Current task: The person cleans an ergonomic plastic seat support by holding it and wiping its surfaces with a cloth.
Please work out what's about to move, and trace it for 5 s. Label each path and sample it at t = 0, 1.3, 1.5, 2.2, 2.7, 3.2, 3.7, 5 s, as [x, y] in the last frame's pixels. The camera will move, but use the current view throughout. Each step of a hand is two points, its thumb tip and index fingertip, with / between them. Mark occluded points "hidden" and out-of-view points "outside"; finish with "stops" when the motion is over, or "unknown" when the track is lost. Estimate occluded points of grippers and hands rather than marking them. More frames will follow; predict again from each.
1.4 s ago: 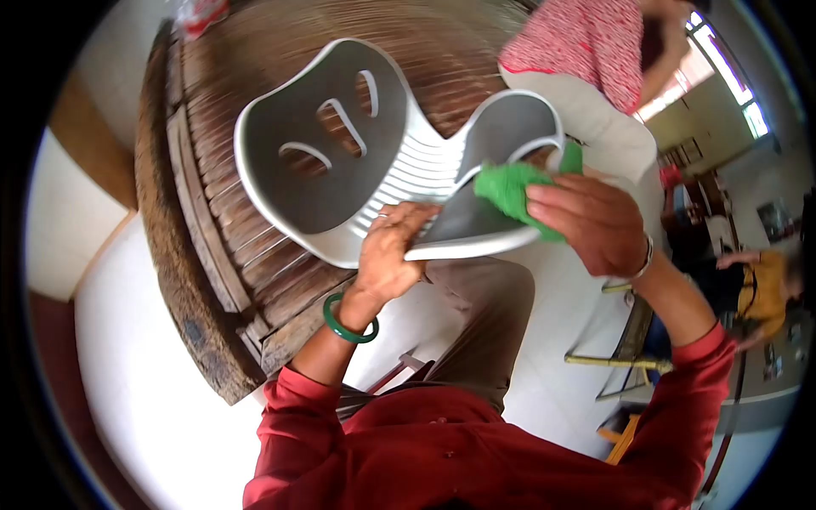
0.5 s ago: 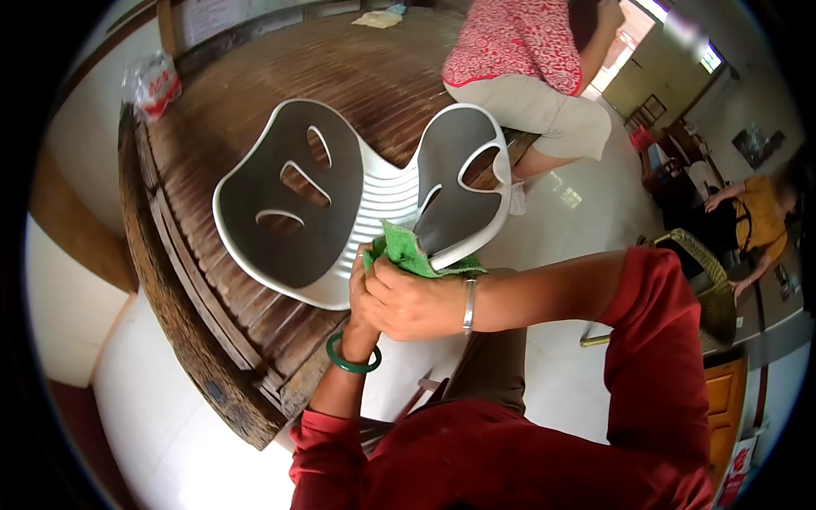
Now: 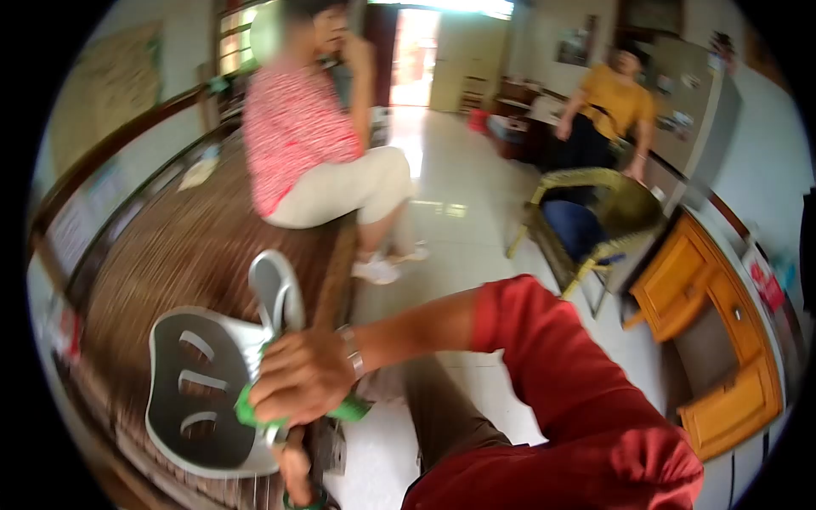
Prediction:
grey and white plastic seat support: [236, 370] [224, 378] [221, 379] [227, 386] [226, 376] [223, 371] [224, 377] [226, 377]
green cleaning cloth: [250, 405] [314, 397] [304, 396] [372, 400] [350, 375] [335, 379] [346, 429] [355, 413]
left hand: [297, 423]/[296, 414] [236, 445]/[239, 416] [232, 451]/[229, 424] [319, 419]/[281, 398] [309, 407]/[274, 385] [310, 405]/[271, 380] [308, 405]/[274, 381] [312, 406]/[277, 383]
right hand: [288, 426]/[265, 415] [343, 408]/[323, 407] [333, 406]/[315, 403] [380, 376]/[369, 367] [344, 361]/[338, 350] [328, 369]/[328, 359] [332, 400]/[334, 394] [334, 382]/[334, 377]

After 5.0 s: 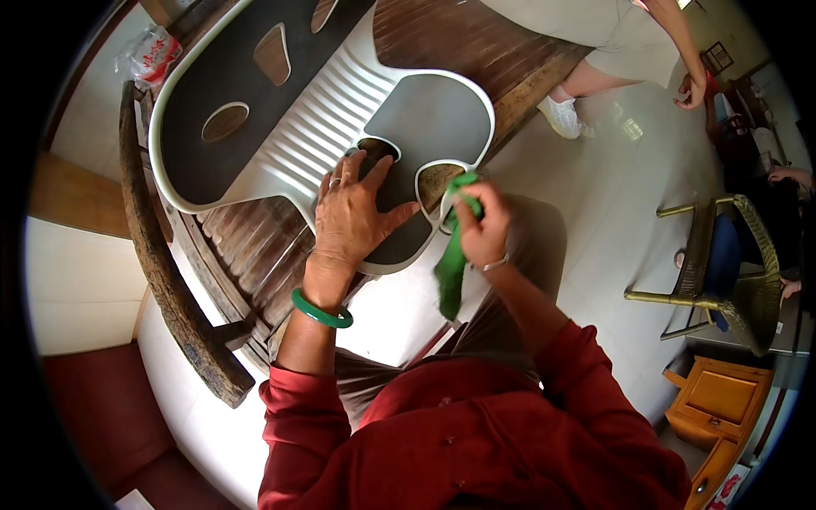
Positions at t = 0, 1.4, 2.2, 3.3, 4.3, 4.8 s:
grey and white plastic seat support: [324, 121] [322, 122] [325, 114] [342, 110] stops
green cleaning cloth: [453, 249] [471, 227] [391, 109] [399, 113] [466, 145] [460, 90]
left hand: [413, 211]/[388, 159] [410, 207]/[385, 156] [415, 204]/[405, 150] [424, 211]/[417, 156] [430, 208]/[423, 155] [430, 207]/[423, 154]
right hand: [457, 198]/[462, 193] [470, 191]/[475, 181] [404, 135]/[389, 126] [414, 131]/[396, 125] [479, 95]/[465, 93] [466, 99]/[460, 78]

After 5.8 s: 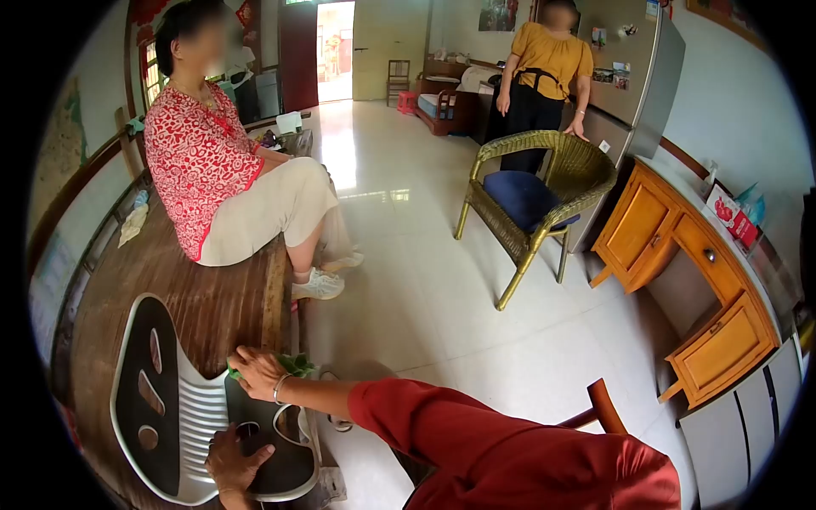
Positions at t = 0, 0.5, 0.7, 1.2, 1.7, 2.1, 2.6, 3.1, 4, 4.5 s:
left hand: [274, 453]/[232, 427] [260, 441]/[229, 423] [260, 440]/[229, 423] [260, 440]/[230, 426] [258, 441]/[230, 428] stops

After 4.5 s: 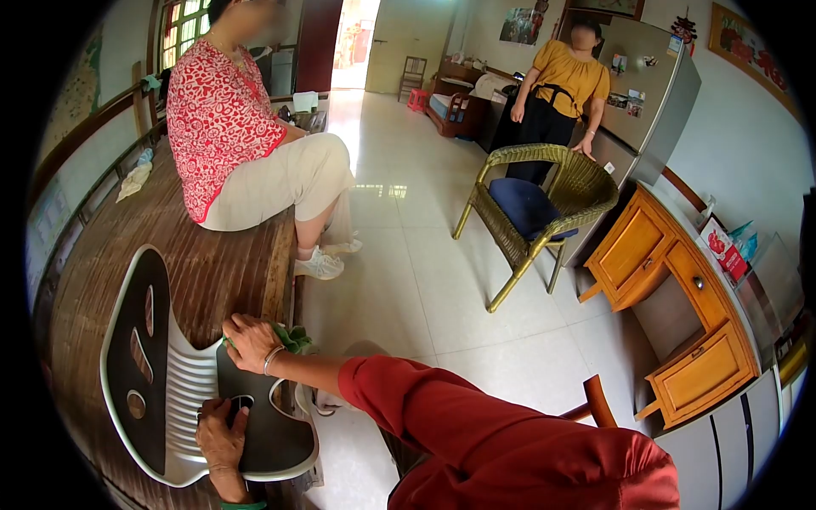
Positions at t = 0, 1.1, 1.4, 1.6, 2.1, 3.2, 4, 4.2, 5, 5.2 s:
green cleaning cloth: [291, 338] [235, 357] [241, 385] [237, 339] [258, 319] [265, 408] [252, 405] [253, 422] [229, 411] [265, 425]
left hand: [243, 413]/[225, 403] [244, 419]/[226, 404] [244, 421]/[227, 406] [242, 418]/[223, 403] [240, 413]/[220, 399] [239, 414]/[220, 398] [183, 405]/[198, 393] [164, 413]/[184, 394] [177, 402]/[209, 392] [167, 412]/[196, 389]
right hand: [231, 344]/[232, 330] [232, 362]/[234, 355] [248, 398]/[244, 391] [243, 347]/[237, 341] [235, 309]/[233, 303] [275, 414]/[265, 411] [226, 393]/[219, 389] [219, 413]/[210, 407] [235, 413]/[226, 408] [220, 422]/[210, 414]

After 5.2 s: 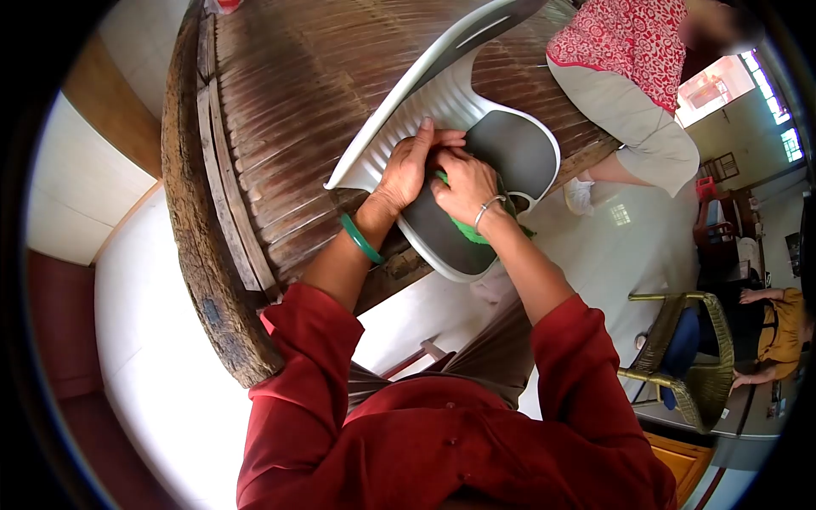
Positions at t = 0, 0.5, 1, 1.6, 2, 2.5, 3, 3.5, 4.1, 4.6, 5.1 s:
grey and white plastic seat support: [449, 124] [457, 143] [463, 153] [461, 143] [462, 154] [451, 129] [463, 107] [468, 124] [464, 120] [448, 137] [458, 138]
green cleaning cloth: [467, 227] [455, 254] [436, 269] [442, 277] [414, 262] [496, 305] [445, 186] [424, 220] [416, 219] [423, 212] [464, 249]
left hand: [423, 114]/[462, 138] [426, 109]/[457, 122] [418, 110]/[461, 119] [406, 103]/[453, 114] [429, 114]/[459, 125] [443, 122]/[466, 139] [434, 124]/[471, 141] [433, 122]/[460, 134] [438, 123]/[467, 138] [450, 131]/[462, 143] [443, 126]/[461, 140]
right hand: [436, 177]/[435, 163] [424, 226]/[414, 218] [449, 296]/[440, 293] [403, 205]/[401, 197] [423, 286]/[413, 284] [495, 270]/[487, 262] [498, 155]/[488, 143] [420, 251]/[425, 202] [425, 232]/[417, 211] [436, 218]/[429, 203] [474, 272]/[469, 253]

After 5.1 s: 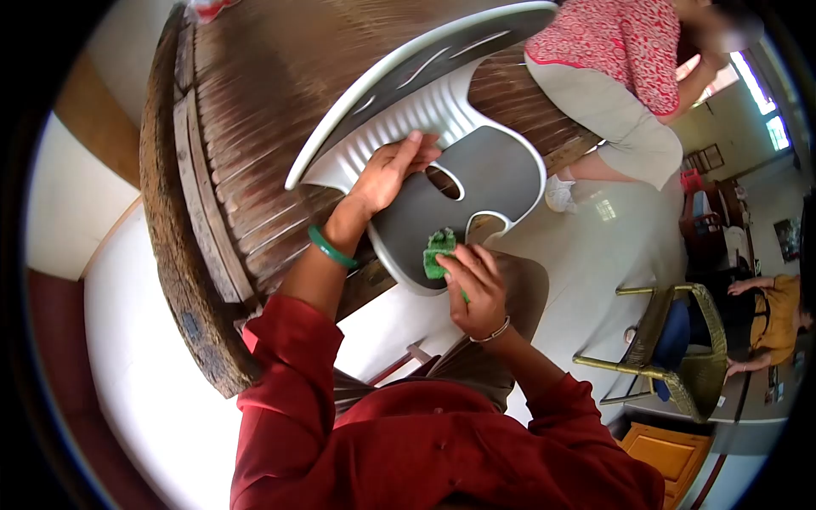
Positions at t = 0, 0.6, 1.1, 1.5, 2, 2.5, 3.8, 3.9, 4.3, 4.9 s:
grey and white plastic seat support: [431, 140] [440, 120] [438, 124] [437, 123] [439, 124] [442, 124] [431, 130] [433, 133] [423, 124] [431, 145]
green cleaning cloth: [440, 252] [474, 219] [471, 222] [470, 221] [470, 221] [467, 223] [428, 210] [435, 230] [431, 209] [384, 221]
left hand: [414, 129]/[434, 142] [418, 140]/[434, 145] [410, 142]/[428, 147] [411, 142]/[425, 153] [412, 142]/[427, 154] [414, 141]/[428, 154] [423, 138]/[435, 158] [422, 131]/[439, 152] [386, 111]/[433, 129] [407, 123]/[433, 141]
right hand: [451, 275]/[444, 257] [393, 209]/[403, 194] [395, 210]/[401, 195] [393, 209]/[400, 196] [394, 208]/[401, 196] [395, 208]/[400, 196] [432, 238]/[430, 218] [440, 258]/[439, 234] [440, 222]/[437, 205] [393, 247]/[382, 231]

